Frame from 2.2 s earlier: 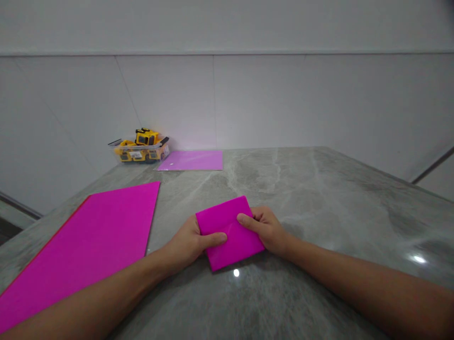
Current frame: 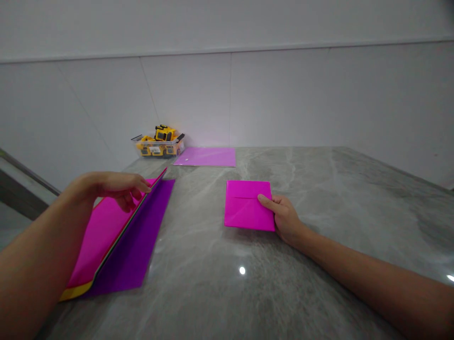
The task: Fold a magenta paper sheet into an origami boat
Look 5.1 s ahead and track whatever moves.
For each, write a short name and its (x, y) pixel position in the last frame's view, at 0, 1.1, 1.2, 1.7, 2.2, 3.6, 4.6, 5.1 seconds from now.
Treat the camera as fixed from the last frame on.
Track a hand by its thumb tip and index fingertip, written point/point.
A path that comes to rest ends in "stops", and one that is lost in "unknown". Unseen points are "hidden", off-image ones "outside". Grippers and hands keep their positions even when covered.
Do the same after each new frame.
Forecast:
folded magenta paper: (249, 206) (248, 205) (247, 207) (238, 212) (239, 203) (230, 216) (234, 219) (238, 227)
magenta-topped stack of colored sheets: (106, 230) (113, 228) (123, 232) (120, 222) stops
left hand: (153, 194)/(156, 202) (153, 188)/(149, 190) (170, 195)/(161, 194) (230, 201)/(227, 213) (245, 224)/(245, 230) (228, 211)/(229, 197) (237, 233)/(222, 190) (241, 230)/(225, 232)
right hand: (257, 197)/(254, 208) (256, 196)/(254, 209) (255, 197)/(252, 210) (247, 207)/(251, 222) (252, 200)/(255, 213) (251, 223)/(230, 216) (250, 223)/(236, 217) (252, 223)/(241, 223)

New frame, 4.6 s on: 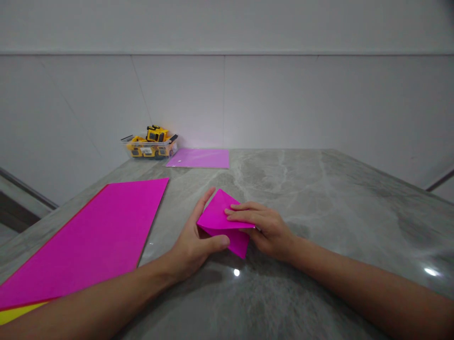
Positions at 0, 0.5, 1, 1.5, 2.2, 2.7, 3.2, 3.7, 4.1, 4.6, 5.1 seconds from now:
folded magenta paper: (226, 222) (230, 230) (232, 233) (235, 238) (233, 241) (233, 230) (232, 224) (235, 224) (234, 221) stops
left hand: (228, 237)/(214, 192) (233, 233)/(217, 235) (224, 220)/(215, 229) (232, 232)/(233, 230) (233, 235)/(236, 236) (225, 220)/(229, 213) (219, 214)/(214, 202) (219, 216)/(202, 228) (220, 215)/(213, 207) (218, 214)/(208, 209) (215, 215)/(208, 219)
right hand: (242, 226)/(228, 220) (244, 226)/(233, 226) (244, 221)/(228, 223) (240, 217)/(246, 235) (242, 222)/(241, 239) (245, 212)/(243, 228) (245, 214)/(241, 224) (247, 214)/(243, 224) (248, 214)/(243, 221) (250, 212)/(244, 219) (252, 211)/(246, 219)

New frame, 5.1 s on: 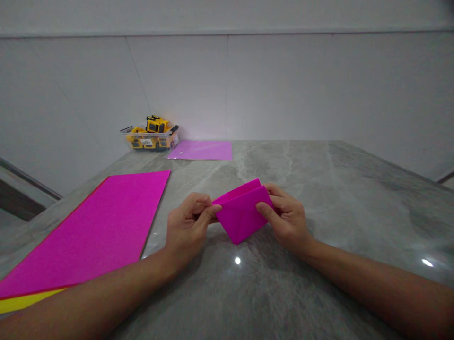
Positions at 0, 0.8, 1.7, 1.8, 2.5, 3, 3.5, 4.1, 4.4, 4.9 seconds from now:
left hand: (219, 206)/(211, 211) (225, 211)/(232, 199) (218, 205)/(210, 208) (218, 204)/(211, 207) (224, 209)/(224, 201) (222, 211)/(226, 202) (222, 213)/(228, 203) (224, 210)/(229, 201) (224, 210)/(229, 202) (227, 212)/(236, 212)
right hand: (258, 202)/(251, 211) (255, 206)/(248, 215) (260, 202)/(252, 210) (260, 203)/(253, 212) (260, 206)/(253, 215) (258, 203)/(254, 216) (258, 202)/(256, 221) (258, 204)/(257, 221) (258, 203)/(258, 221) (256, 205)/(251, 218)

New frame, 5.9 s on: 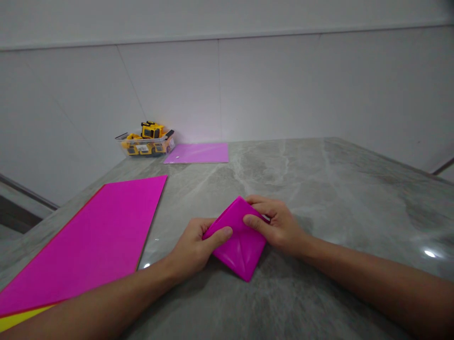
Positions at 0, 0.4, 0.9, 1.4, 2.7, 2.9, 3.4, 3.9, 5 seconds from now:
folded magenta paper: (239, 238) (238, 217) (235, 238) (233, 233) (232, 234) (233, 238) (235, 240) (236, 244) (235, 248)
left hand: (234, 230)/(227, 249) (231, 225)/(234, 234) (233, 228)/(222, 252) (231, 224)/(221, 244) (229, 233)/(227, 216) (229, 233)/(230, 219) (227, 229)/(227, 221) (225, 226)/(214, 251) (226, 231)/(219, 254)
right hand: (243, 217)/(246, 233) (243, 206)/(245, 203) (238, 223)/(243, 222) (255, 202)/(257, 205) (246, 215)/(237, 209) (245, 213)/(238, 213) (264, 196)/(236, 207) (253, 208)/(258, 225) (243, 221)/(235, 217)

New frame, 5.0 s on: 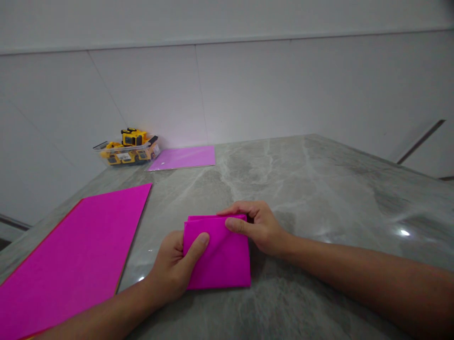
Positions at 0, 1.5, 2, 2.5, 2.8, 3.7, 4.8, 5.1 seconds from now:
folded magenta paper: (217, 252) (219, 259) (220, 261) (218, 258) (219, 259) (218, 262) (215, 258) (219, 251)
left hand: (208, 237)/(202, 260) (209, 244)/(195, 272) (209, 243)/(194, 272) (210, 231)/(204, 244) (210, 232)/(199, 247) (209, 232)/(204, 247) (205, 229)/(200, 243) (208, 223)/(202, 224)
right hand: (223, 224)/(217, 221) (237, 227)/(256, 239) (234, 236)/(260, 243) (229, 231)/(252, 240) (225, 243)/(247, 248) (232, 230)/(253, 247) (229, 228)/(255, 247) (232, 216)/(254, 234)

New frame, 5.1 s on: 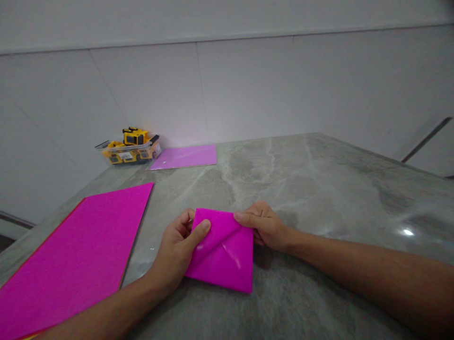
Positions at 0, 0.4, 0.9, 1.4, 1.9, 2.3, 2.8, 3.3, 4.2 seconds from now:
folded magenta paper: (222, 250) (216, 223) (215, 227) (222, 253) (224, 256) (218, 271) (218, 275) (219, 271) (218, 269)
left hand: (210, 222)/(204, 223) (202, 223)/(202, 237) (195, 221)/(188, 247) (223, 241)/(224, 242) (224, 244)/(227, 244) (223, 239)/(223, 252) (218, 241)/(209, 255) (217, 237)/(213, 251) (215, 236)/(213, 249)
right hand: (235, 214)/(257, 233) (242, 207)/(254, 230) (233, 220)/(243, 235) (230, 238)/(252, 243) (229, 233)/(248, 246) (232, 248)/(251, 257) (228, 241)/(252, 251) (225, 235)/(245, 252) (228, 228)/(247, 246)

